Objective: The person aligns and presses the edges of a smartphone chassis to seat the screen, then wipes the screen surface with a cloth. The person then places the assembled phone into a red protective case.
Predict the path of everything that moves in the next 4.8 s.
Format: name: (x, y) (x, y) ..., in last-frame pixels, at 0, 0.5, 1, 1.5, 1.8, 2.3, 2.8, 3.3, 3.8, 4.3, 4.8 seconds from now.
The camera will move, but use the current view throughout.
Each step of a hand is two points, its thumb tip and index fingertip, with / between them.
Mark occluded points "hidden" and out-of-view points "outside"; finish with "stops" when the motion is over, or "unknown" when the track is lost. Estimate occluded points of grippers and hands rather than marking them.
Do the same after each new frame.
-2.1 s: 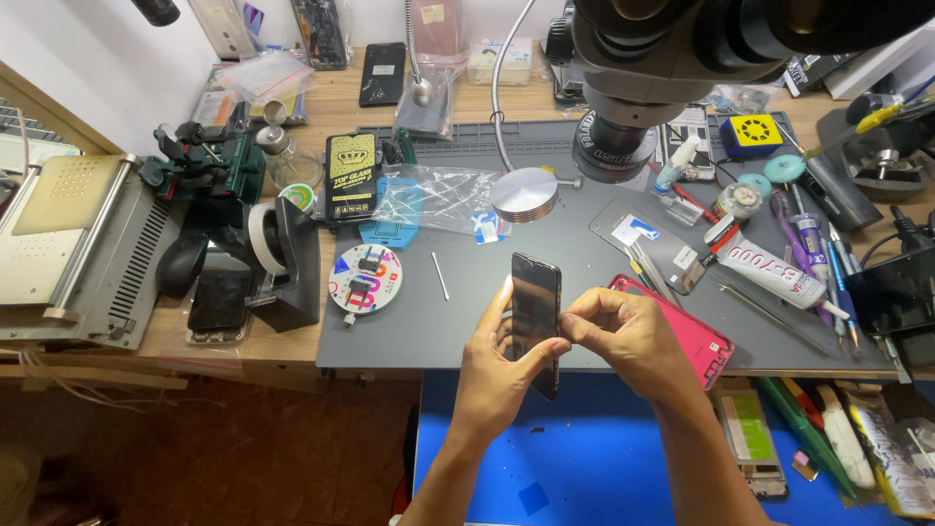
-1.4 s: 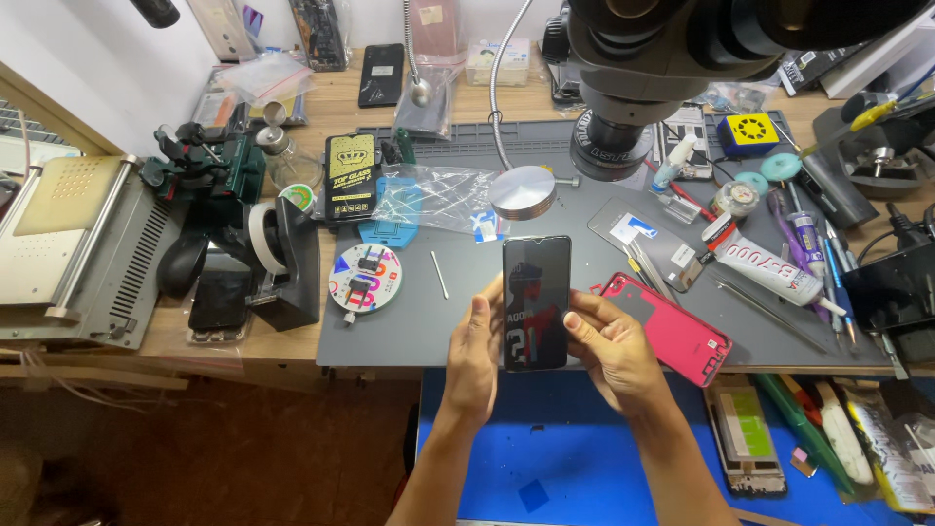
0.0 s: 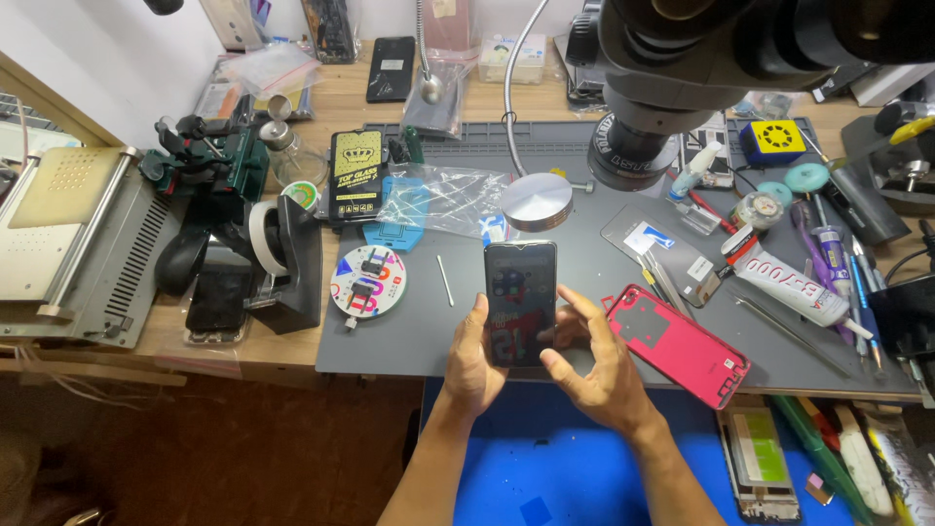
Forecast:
black smartphone: (520, 304) (522, 305) (525, 327) (513, 355) (516, 356) (526, 350) (530, 345) (527, 342) (506, 338) (490, 331) (494, 338)
red phone back cover: (678, 346) (678, 346) (678, 346) (678, 346) (678, 346) (678, 346) (678, 346) (678, 346) (678, 346) (676, 344) (620, 356)
left hand: (488, 308)/(526, 295) (484, 307)/(531, 305) (479, 323)/(534, 361) (465, 362)/(516, 386) (471, 361)/(522, 380) (480, 356)/(534, 371) (484, 352)/(535, 362) (482, 352)/(533, 357) (471, 347)/(520, 330) (454, 339)/(499, 316) (457, 348)/(504, 323)
right hand: (545, 364)/(563, 297) (544, 368)/(565, 298) (529, 398)/(564, 319) (557, 397)/(559, 341) (527, 420)/(558, 340) (544, 407)/(569, 333) (561, 403)/(572, 328) (549, 404)/(571, 330) (559, 362)/(524, 352) (716, 349)/(726, 337) (664, 362)/(660, 372)

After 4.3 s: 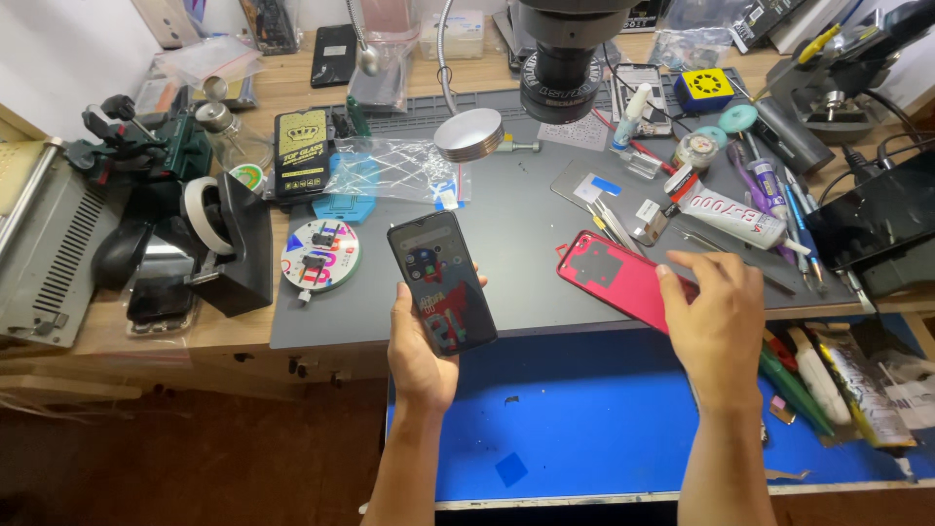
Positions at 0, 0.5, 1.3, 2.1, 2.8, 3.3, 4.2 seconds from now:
black smartphone: (441, 283) (446, 291) (443, 291) (441, 337) (488, 344) (491, 335) (486, 335)
red phone back cover: (628, 282) (576, 300) (578, 289) (569, 298) (501, 333) (498, 333) (487, 335)
left hand: (404, 294)/(449, 269) (408, 303)/(455, 275) (424, 304)/(442, 280) (431, 357)/(470, 298) (503, 369)/(502, 318) (509, 370)/(502, 309) (462, 342)/(514, 325)
right hand: (665, 280)/(673, 268) (617, 298)/(615, 310) (631, 295)/(617, 305) (616, 338)/(567, 317) (519, 417)/(514, 356) (515, 419)/(506, 359) (570, 361)/(548, 329)

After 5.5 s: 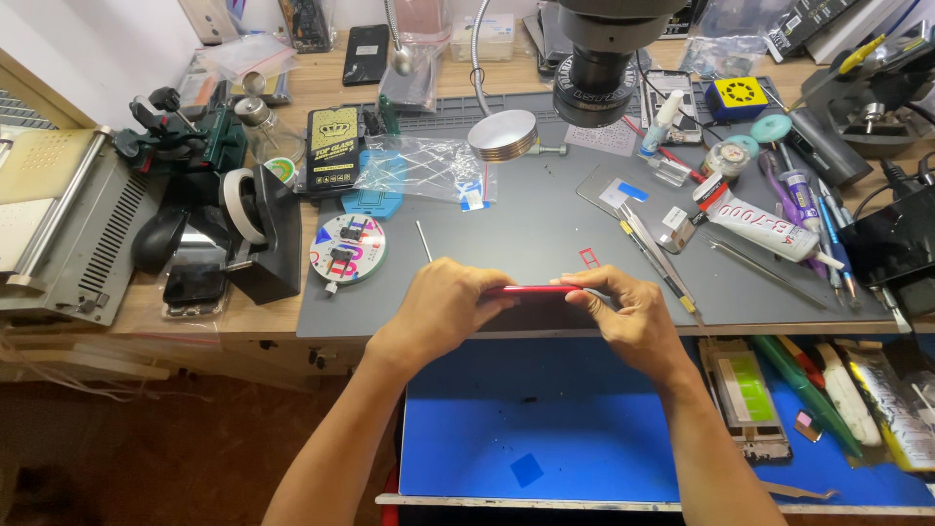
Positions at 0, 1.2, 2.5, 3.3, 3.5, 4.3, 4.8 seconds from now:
black smartphone: (529, 295) (555, 309) (547, 301) (535, 308) (537, 308) (568, 308) (570, 308)
red phone back cover: (532, 291) (555, 309) (547, 307) (536, 316) (539, 315) (584, 313) (593, 316)
left hand: (507, 315)/(510, 295) (545, 331)/(547, 304) (511, 335)/(502, 288) (522, 331)/(527, 314) (524, 333)/(528, 316) (584, 330)/(585, 306) (591, 323)/(596, 316)
right hand: (570, 303)/(565, 293) (576, 329)/(581, 306) (561, 318)/(556, 307) (555, 327)/(553, 304) (572, 327)/(565, 316) (610, 329)/(607, 308) (606, 330)/(601, 315)

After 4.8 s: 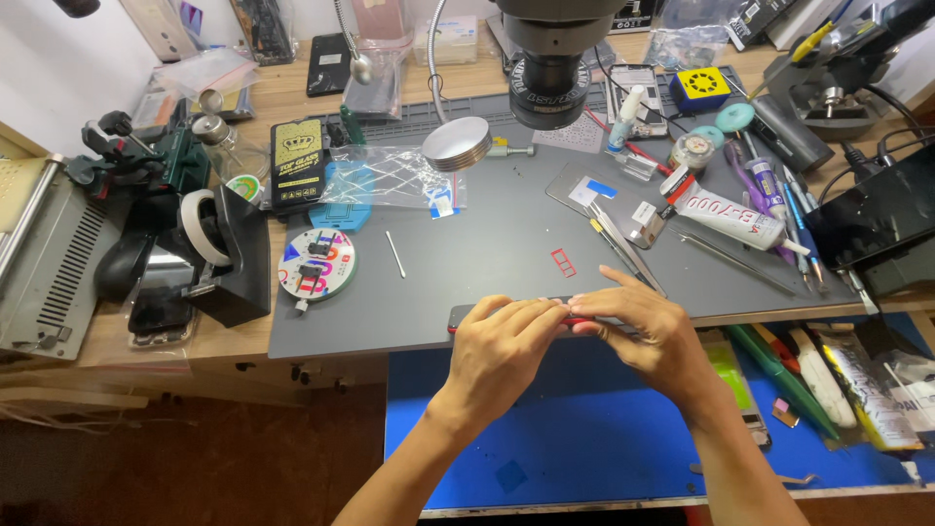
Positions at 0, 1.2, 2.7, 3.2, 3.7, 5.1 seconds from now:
black smartphone: (541, 313) (545, 322) (484, 301) (501, 307) (501, 302) (478, 330)
red phone back cover: (564, 320) (549, 330) (484, 310) (503, 316) (501, 314) (474, 331)
red SIM tray: (564, 263) (564, 263) (564, 263) (564, 263) (564, 263) (544, 254)
left hand: (562, 327)/(566, 319) (542, 337)/(546, 325) (444, 338)/(428, 300) (469, 334)/(472, 314) (473, 334)/(472, 308) (468, 315)/(479, 290)
right hand: (577, 333)/(571, 319) (556, 350)/(561, 316) (523, 310)/(518, 301) (552, 330)/(537, 296) (556, 319)/(546, 304) (546, 271)/(546, 263)

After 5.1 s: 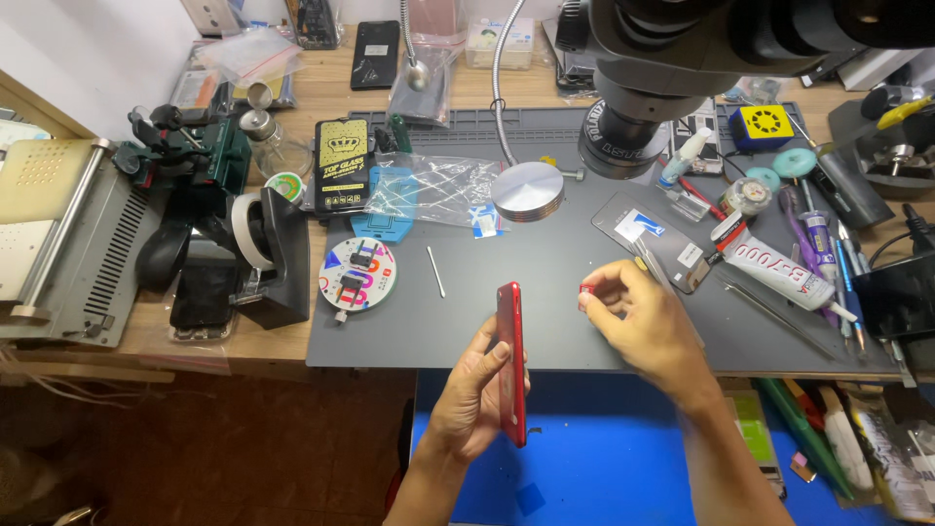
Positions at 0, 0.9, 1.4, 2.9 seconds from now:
black smartphone: (516, 364) (512, 392) (517, 375) (510, 373)
red phone back cover: (511, 364) (512, 392) (517, 375) (510, 373)
red SIM tray: (587, 292) (553, 326) (553, 337) (553, 347)
left hand: (510, 353)/(517, 319) (508, 377)/(536, 335) (520, 371)/(501, 319) (515, 370)/(493, 316)
right hand: (587, 308)/(588, 300) (567, 332)/(571, 323) (566, 347)/(570, 340) (567, 349)/(564, 361)

